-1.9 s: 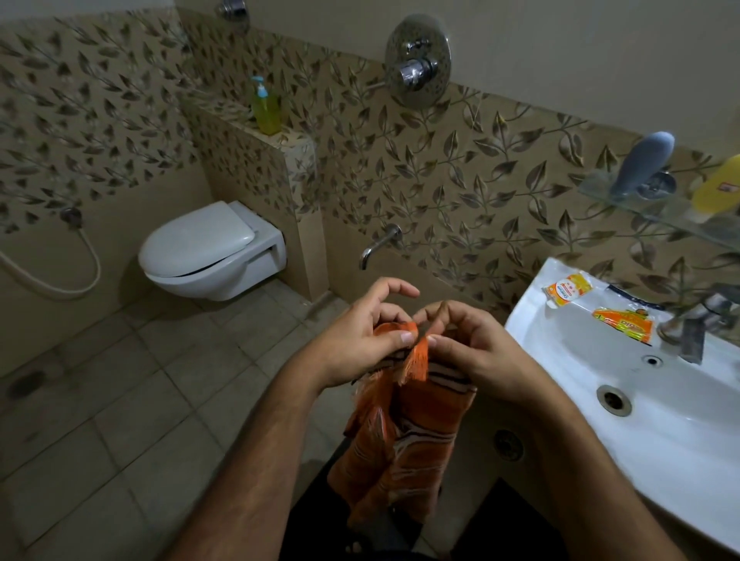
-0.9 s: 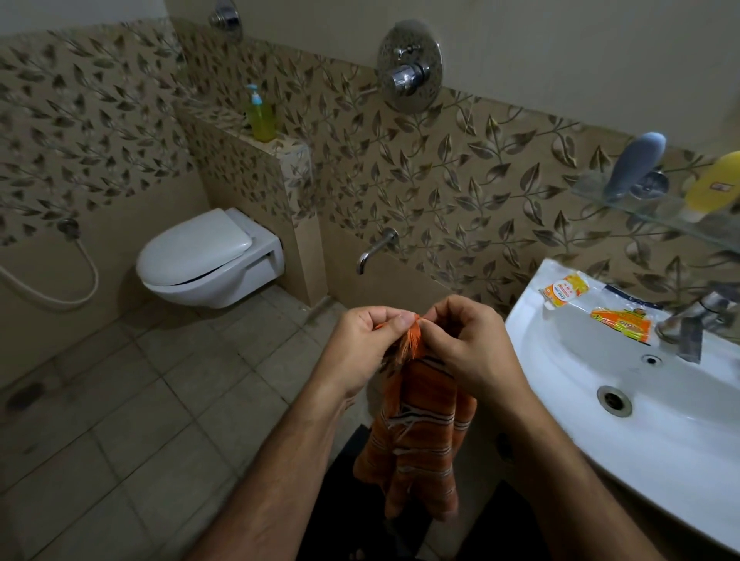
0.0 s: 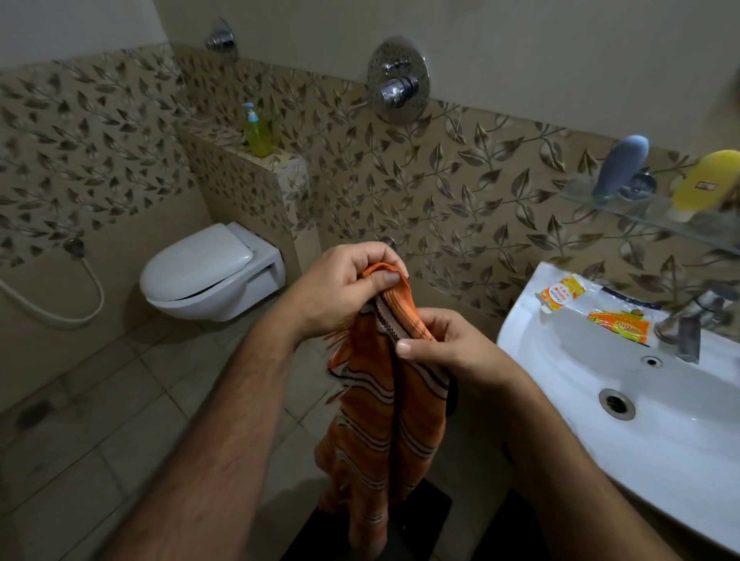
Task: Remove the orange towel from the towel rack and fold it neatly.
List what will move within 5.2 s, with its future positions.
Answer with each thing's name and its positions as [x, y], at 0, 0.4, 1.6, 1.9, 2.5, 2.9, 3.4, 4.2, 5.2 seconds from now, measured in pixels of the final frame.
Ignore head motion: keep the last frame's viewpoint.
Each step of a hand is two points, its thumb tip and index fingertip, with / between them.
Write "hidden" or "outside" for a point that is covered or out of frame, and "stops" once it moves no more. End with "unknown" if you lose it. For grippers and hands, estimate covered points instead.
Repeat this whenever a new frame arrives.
orange striped towel: [382, 405] [381, 389] [385, 371] [382, 377] [391, 392] [379, 402] [351, 381] [383, 361] [384, 418]
left hand: [400, 273]/[409, 280] [394, 256]/[404, 261] [341, 206]/[355, 207] [308, 234]/[319, 234] [355, 311]/[341, 264] [370, 303]/[387, 298] [340, 265]/[356, 253] [311, 248]/[321, 235] [333, 367]/[317, 323]
right hand: [393, 340]/[387, 340] [383, 323]/[384, 270] [405, 326]/[401, 332] [427, 306]/[427, 316] [394, 292]/[398, 303] [381, 311]/[384, 313] [379, 340]/[390, 325] [428, 315]/[427, 321] [419, 340]/[425, 351]

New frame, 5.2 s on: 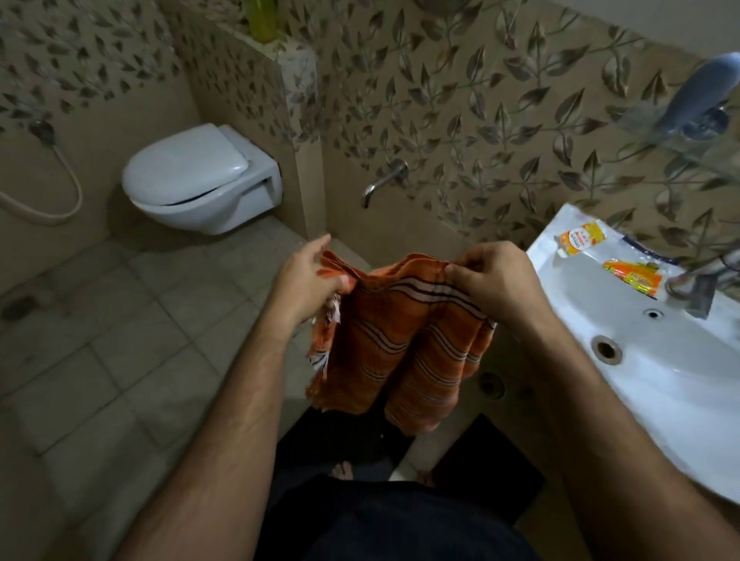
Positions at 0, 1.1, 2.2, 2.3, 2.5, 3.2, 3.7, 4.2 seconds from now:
orange striped towel: [399, 341] [373, 340] [423, 381] [424, 383] [414, 374] [393, 343] [397, 325] [405, 348]
left hand: [349, 286]/[333, 239] [368, 248]/[386, 240] [382, 310]/[379, 255] [399, 307]/[409, 259] [403, 289]/[414, 282] [388, 253]/[406, 244] [345, 232]/[360, 223] [373, 284]/[373, 233]
right hand: [447, 266]/[452, 278] [403, 331]/[407, 325] [426, 266]/[437, 280] [419, 272]/[425, 285] [419, 274]/[430, 289] [408, 306]/[415, 301] [458, 285]/[456, 287] [455, 255]/[458, 269]

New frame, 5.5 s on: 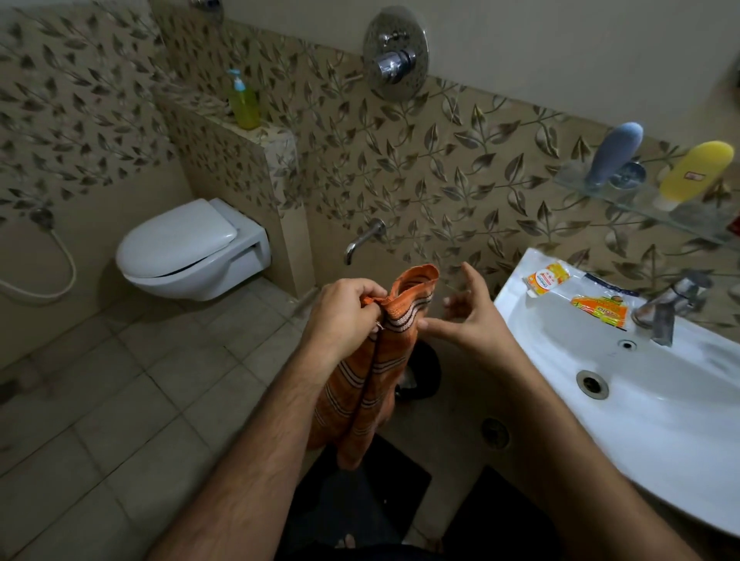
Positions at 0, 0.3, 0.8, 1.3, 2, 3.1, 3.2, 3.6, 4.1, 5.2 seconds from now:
orange striped towel: [370, 368] [369, 376] [395, 399] [390, 373] [374, 380] [404, 387] [401, 382] [372, 354] [371, 339] [386, 326]
left hand: [371, 307]/[388, 296] [369, 307]/[389, 300] [365, 314]/[379, 311] [353, 294]/[344, 274] [378, 289]/[378, 288] [387, 291]/[396, 288] [378, 282]/[388, 281] [344, 230]/[353, 231] [334, 223]/[343, 224] [250, 221]/[257, 225]
right hand: [414, 329]/[457, 263] [414, 313]/[424, 260] [418, 315]/[417, 305] [471, 271]/[468, 272] [391, 306]/[382, 297] [383, 297]/[398, 294] [384, 313]/[396, 299] [404, 291]/[417, 343] [472, 342]/[475, 340] [508, 251]/[478, 242]

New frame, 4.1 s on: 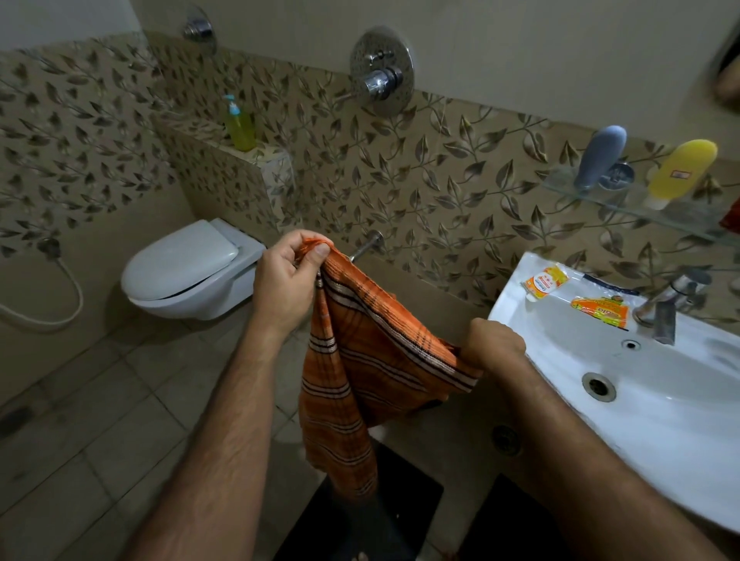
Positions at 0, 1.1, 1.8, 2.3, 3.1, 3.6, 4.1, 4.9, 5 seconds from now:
orange striped towel: [368, 353] [380, 339] [376, 303] [382, 316] [423, 325] [410, 272] [382, 313] [378, 266] [387, 268]
left hand: [323, 242]/[331, 242] [243, 243]/[250, 246] [229, 172]/[238, 173] [198, 162]/[207, 160] [345, 279]/[349, 274] [320, 217]/[329, 226] [313, 182]/[324, 188] [251, 141]/[260, 146] [235, 120]/[268, 138]
right hand: [470, 350]/[473, 348] [497, 259]/[467, 252] [509, 214]/[520, 222] [453, 227]/[453, 210] [482, 156]/[471, 169] [532, 110]/[530, 128] [491, 235]/[470, 229] [501, 163]/[486, 165] [503, 149]/[488, 150]

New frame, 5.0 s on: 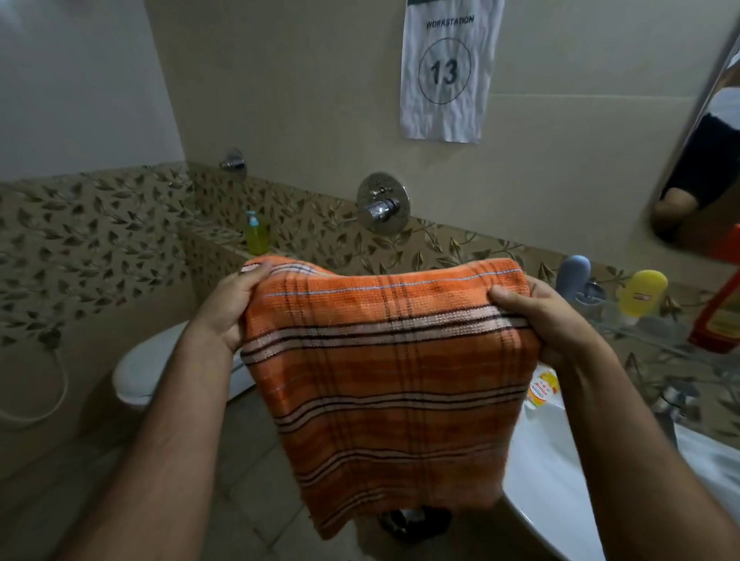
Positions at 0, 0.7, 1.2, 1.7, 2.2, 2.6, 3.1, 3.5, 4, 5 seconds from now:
orange striped towel: [393, 382] [401, 382] [394, 405] [401, 377] [394, 379] [409, 375] [403, 365] [407, 359] [423, 359] [414, 355]
left hand: [270, 254]/[294, 266] [322, 334]/[333, 331] [312, 311]/[323, 317] [315, 329]/[317, 311] [316, 313]/[301, 281] [304, 301]/[299, 278] [313, 308]/[317, 265] [311, 292]/[312, 287] [318, 259]/[323, 257] [285, 308]/[340, 318]
right hand: [488, 289]/[475, 284] [491, 293]/[480, 301] [475, 340]/[492, 301] [488, 296]/[496, 275] [499, 310]/[504, 262] [505, 297]/[494, 289] [504, 306]/[497, 292] [511, 296]/[514, 300] [532, 253]/[521, 247] [498, 275]/[501, 285]

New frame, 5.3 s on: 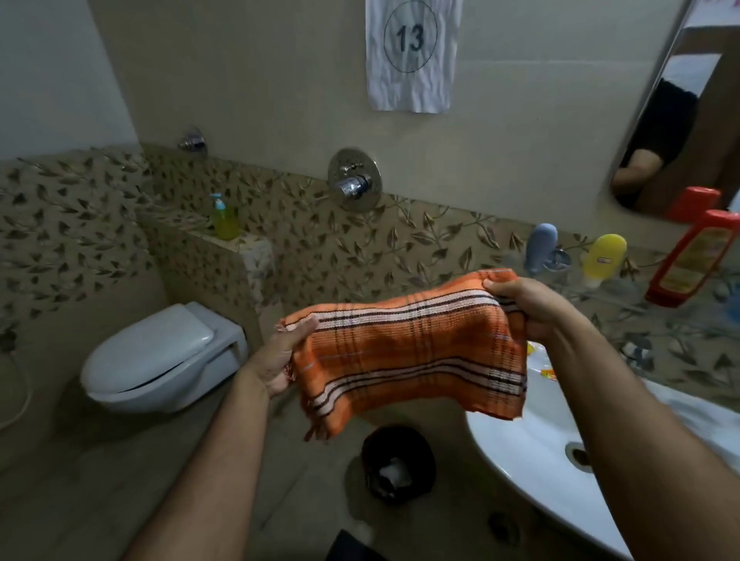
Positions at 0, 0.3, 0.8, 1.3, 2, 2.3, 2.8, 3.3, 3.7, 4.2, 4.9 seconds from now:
orange striped towel: [407, 347] [401, 358] [402, 337] [431, 308] [455, 357] [493, 374] [563, 316] [594, 342] [611, 357] [593, 311] outside
left hand: [325, 317]/[340, 322] [325, 307]/[328, 302] [315, 302]/[289, 252] [314, 297]/[312, 294] [447, 320]/[444, 299] [465, 299]/[449, 280] [580, 246]/[568, 251] [578, 242]/[586, 280] [608, 249]/[616, 277] [636, 225]/[643, 234] outside
right hand: [481, 284]/[482, 293] [479, 315]/[473, 318] [489, 320]/[487, 274] [510, 266]/[510, 256] [470, 317]/[472, 275] [503, 292]/[505, 251] [597, 222]/[596, 207] [660, 247]/[647, 230] [635, 247]/[633, 222] [714, 224]/[739, 202] outside

